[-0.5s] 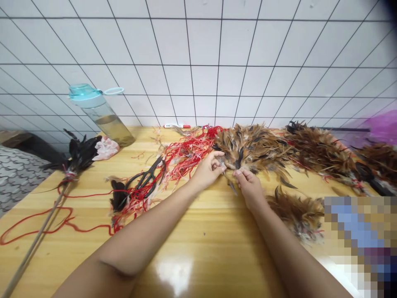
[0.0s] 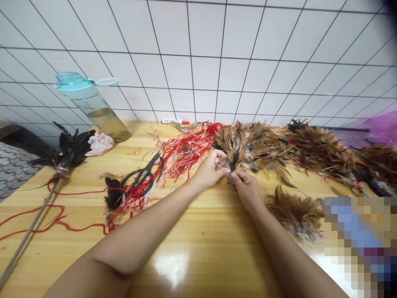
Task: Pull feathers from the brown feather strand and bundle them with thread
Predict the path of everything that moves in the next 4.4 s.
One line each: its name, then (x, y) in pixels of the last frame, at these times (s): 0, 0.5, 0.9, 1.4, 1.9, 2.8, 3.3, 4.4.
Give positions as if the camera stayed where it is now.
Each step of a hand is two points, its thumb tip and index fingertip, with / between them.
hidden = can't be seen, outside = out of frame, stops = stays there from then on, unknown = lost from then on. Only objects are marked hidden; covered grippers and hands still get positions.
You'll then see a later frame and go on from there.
small bunch of brown and black feathers: (234, 160) (238, 160) (238, 159) (245, 159) (243, 159) (239, 160) (243, 159) (238, 162)
left hand: (230, 171)/(225, 159) (229, 170)/(233, 156) (229, 168)/(230, 151) (230, 181)/(233, 180) (229, 174)/(229, 177) (232, 172)/(231, 172) (224, 169)/(226, 167) (225, 168)/(226, 169)
right hand: (231, 173)/(233, 183) (229, 173)/(231, 181) (230, 173)/(231, 178) (242, 166)/(242, 171) unknown

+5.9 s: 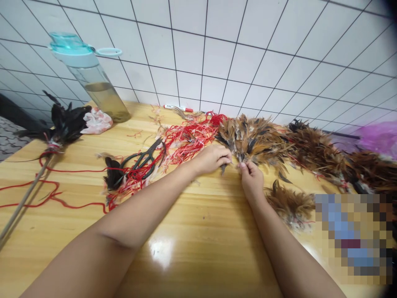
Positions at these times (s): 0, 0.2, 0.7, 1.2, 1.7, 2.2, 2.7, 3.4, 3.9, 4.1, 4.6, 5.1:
small bunch of brown and black feathers: (244, 154) (245, 154) (244, 154) (243, 155) (241, 156) (243, 152) (242, 154) (235, 153) (237, 152) (237, 152) (236, 151) (240, 151)
left hand: (231, 160)/(230, 162) (232, 158)/(234, 162) (232, 157)/(235, 160) (233, 161)/(235, 163) (230, 165)/(231, 166) (229, 150)/(230, 144) (237, 161)/(233, 165) (239, 164)/(232, 164) (237, 158)/(230, 161) (238, 160)/(232, 161) (239, 164)/(235, 160) (237, 164)/(234, 160)
right hand: (241, 163)/(238, 168) (240, 163)/(237, 168) (239, 164)/(237, 169) (239, 164)/(237, 169) (233, 167)/(233, 174) (240, 163)/(238, 168) (235, 165)/(232, 170) (232, 167)/(229, 172) (232, 167)/(230, 170) (232, 166)/(231, 170) (233, 165)/(232, 168) (233, 165)/(234, 171)

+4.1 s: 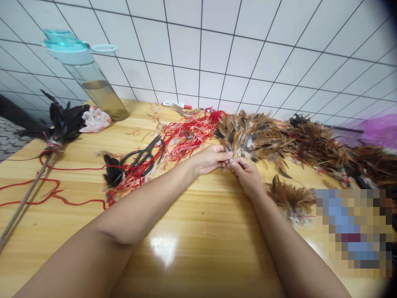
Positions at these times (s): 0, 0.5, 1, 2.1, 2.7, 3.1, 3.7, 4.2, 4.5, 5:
small bunch of brown and black feathers: (235, 147) (235, 146) (239, 147) (241, 150) (241, 152) (245, 149) (242, 149) (235, 148) stops
left hand: (236, 155)/(230, 157) (237, 159)/(234, 156) (235, 160)/(233, 156) (228, 158)/(229, 161) (234, 156)/(234, 157) (242, 165)/(235, 166) (233, 154)/(230, 154) (234, 160)/(229, 158) (234, 161)/(231, 160) (238, 164)/(234, 162)
right hand: (230, 162)/(230, 166) (231, 161)/(231, 164) (232, 161)/(233, 167) (237, 158)/(234, 163) (233, 161)/(236, 167) (241, 156)/(239, 160) (238, 158)/(238, 164) (232, 161)/(235, 168) (232, 163)/(231, 169) (230, 165)/(230, 171)

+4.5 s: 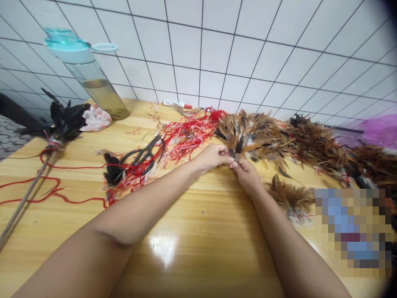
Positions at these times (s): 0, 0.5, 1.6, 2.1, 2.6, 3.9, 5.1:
small bunch of brown and black feathers: (236, 149) (237, 148) (251, 151) hidden hidden (253, 154) (251, 153)
left hand: (235, 160)/(231, 160) (238, 163)/(234, 161) (221, 148)/(224, 149) (221, 152)/(221, 156) (234, 161)/(233, 166) (223, 144)/(228, 143) (217, 148)/(211, 149)
right hand: (232, 163)/(231, 169) (230, 164)/(230, 170) (244, 163)/(243, 171) unknown

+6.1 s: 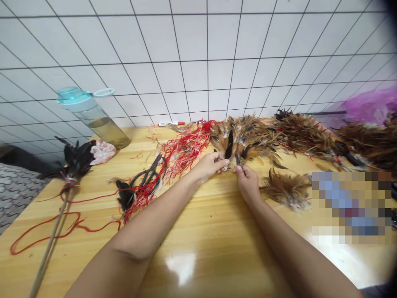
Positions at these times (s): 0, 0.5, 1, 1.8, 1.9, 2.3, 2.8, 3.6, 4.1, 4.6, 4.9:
small bunch of brown and black feathers: (242, 154) (235, 155) (234, 162) (238, 157) stops
left hand: (232, 161)/(224, 164) (232, 165)/(227, 166) (225, 169)/(228, 170) (235, 169)/(228, 169) (236, 169)/(229, 169) (236, 171)/(230, 167) (236, 168)/(230, 166) (237, 169)/(236, 164) (234, 163)/(231, 159) (234, 162)/(230, 160) (234, 162)/(232, 167)
right hand: (237, 166)/(234, 172) (234, 168)/(236, 177) (230, 171)/(228, 175) (230, 170)/(231, 178) (230, 170)/(232, 178) (230, 169)/(238, 179) (230, 169)/(233, 175) (234, 165)/(239, 174) (234, 165)/(240, 174) unknown

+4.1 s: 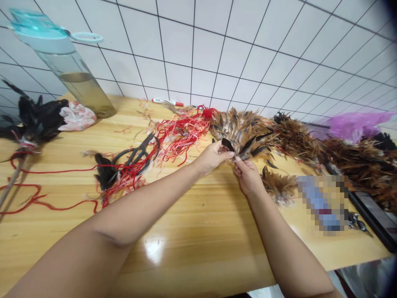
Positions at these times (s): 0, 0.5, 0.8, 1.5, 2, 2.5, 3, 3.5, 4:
small bunch of brown and black feathers: (245, 147) (242, 150) (242, 149) (241, 152) (239, 153) (224, 139) (230, 140) stops
left hand: (237, 155)/(233, 151) (235, 155)/(231, 152) (235, 155)/(231, 159) (235, 163)/(231, 161) (238, 168)/(235, 166) (230, 150)/(228, 149) (233, 154)/(229, 154) (236, 155)/(229, 159) (235, 153)/(227, 156)

